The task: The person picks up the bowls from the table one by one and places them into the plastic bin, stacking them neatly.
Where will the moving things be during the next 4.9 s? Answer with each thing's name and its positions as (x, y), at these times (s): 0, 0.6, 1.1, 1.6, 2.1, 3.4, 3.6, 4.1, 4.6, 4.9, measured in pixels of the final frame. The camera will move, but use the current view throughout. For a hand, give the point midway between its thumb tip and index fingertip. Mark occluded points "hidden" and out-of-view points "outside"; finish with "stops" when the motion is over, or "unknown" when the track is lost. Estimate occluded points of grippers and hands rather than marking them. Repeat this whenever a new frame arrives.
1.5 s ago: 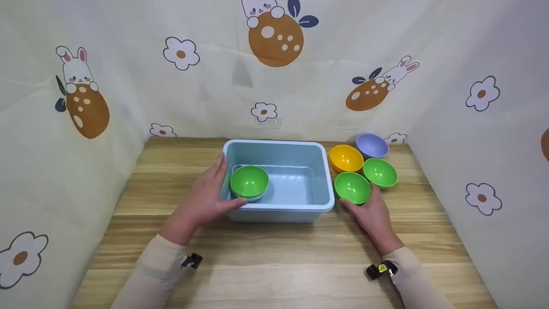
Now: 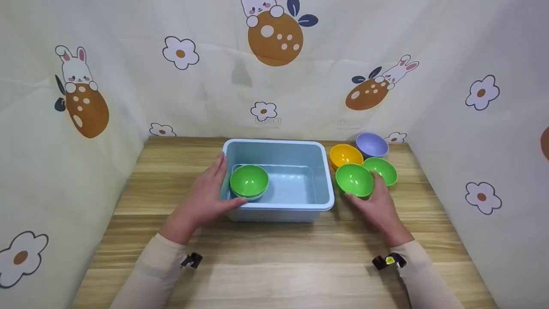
green plastic bowl: (354, 180) (360, 171) (357, 167) (348, 161) (334, 155) (300, 152) (298, 151) (289, 150) (279, 150) (274, 148)
right hand: (355, 185) (360, 175) (356, 171) (349, 166) (334, 160) (300, 155) (297, 154) (288, 155) (279, 153) (274, 151)

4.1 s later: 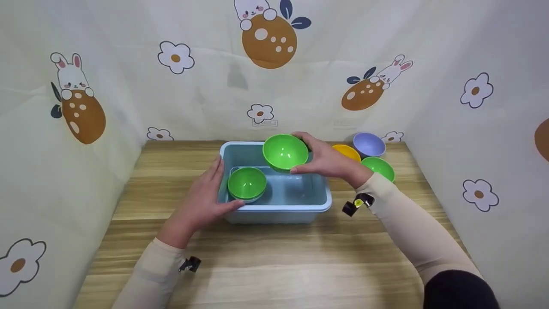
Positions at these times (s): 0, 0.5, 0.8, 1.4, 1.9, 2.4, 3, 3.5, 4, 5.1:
green plastic bowl: (286, 152) (275, 152) (270, 150) (260, 148) (255, 149) (251, 155) (248, 163) (246, 167) (246, 174) (246, 179)
right hand: (285, 156) (276, 155) (271, 153) (261, 151) (255, 152) (252, 157) (248, 163) (246, 168) (246, 174) (246, 179)

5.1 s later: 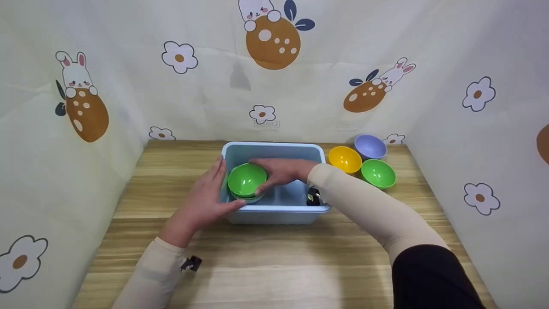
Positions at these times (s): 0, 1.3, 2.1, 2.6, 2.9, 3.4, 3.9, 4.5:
right hand: (247, 180) (248, 182) (255, 170) (272, 150) (296, 142) (333, 146) (363, 150) (379, 153)

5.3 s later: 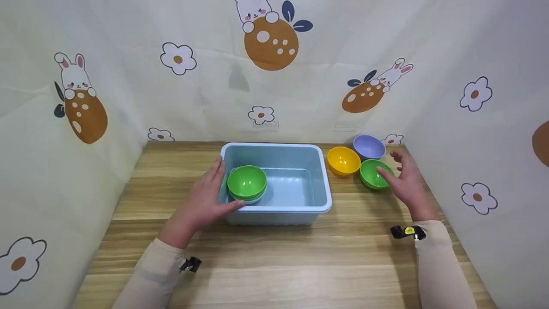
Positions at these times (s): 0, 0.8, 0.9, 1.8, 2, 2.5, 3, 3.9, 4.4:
green plastic bowl: (376, 174) (376, 174) (376, 173) (375, 174) (374, 174) (374, 173) (375, 171) (371, 169) (366, 166)
right hand: (381, 162) (375, 173) (374, 173) (374, 175) (374, 175) (373, 175) (374, 173) (369, 171) (364, 167)

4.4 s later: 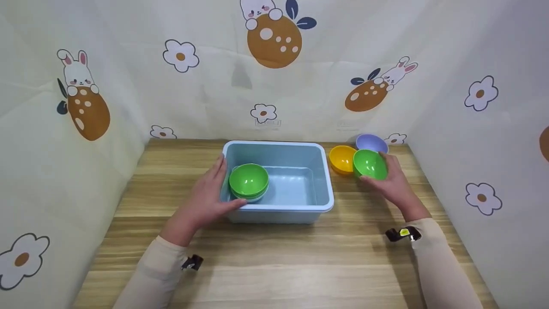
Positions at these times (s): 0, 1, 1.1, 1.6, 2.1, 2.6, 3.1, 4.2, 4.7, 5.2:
green plastic bowl: (370, 166) (359, 160) (357, 159) (351, 157) (346, 154) (340, 152) (331, 150) (309, 150) (301, 150) (294, 149)
right hand: (367, 167) (356, 161) (354, 160) (348, 158) (342, 156) (336, 154) (327, 152) (305, 153) (297, 152) (289, 152)

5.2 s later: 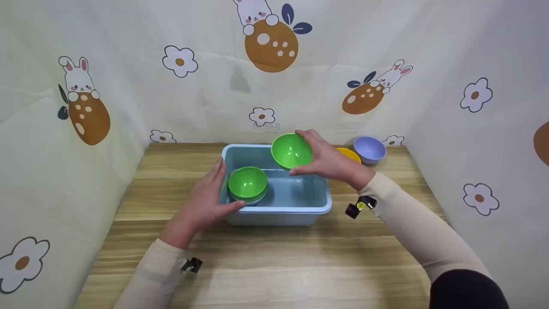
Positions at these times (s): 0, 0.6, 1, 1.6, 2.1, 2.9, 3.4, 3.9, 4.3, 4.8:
green plastic bowl: (292, 152) (281, 155) (274, 155) (263, 154) (256, 160) (249, 170) (248, 176) (247, 178) stops
right hand: (287, 155) (278, 157) (270, 159) (259, 157) (252, 162) (246, 171) (244, 177) (243, 179) stops

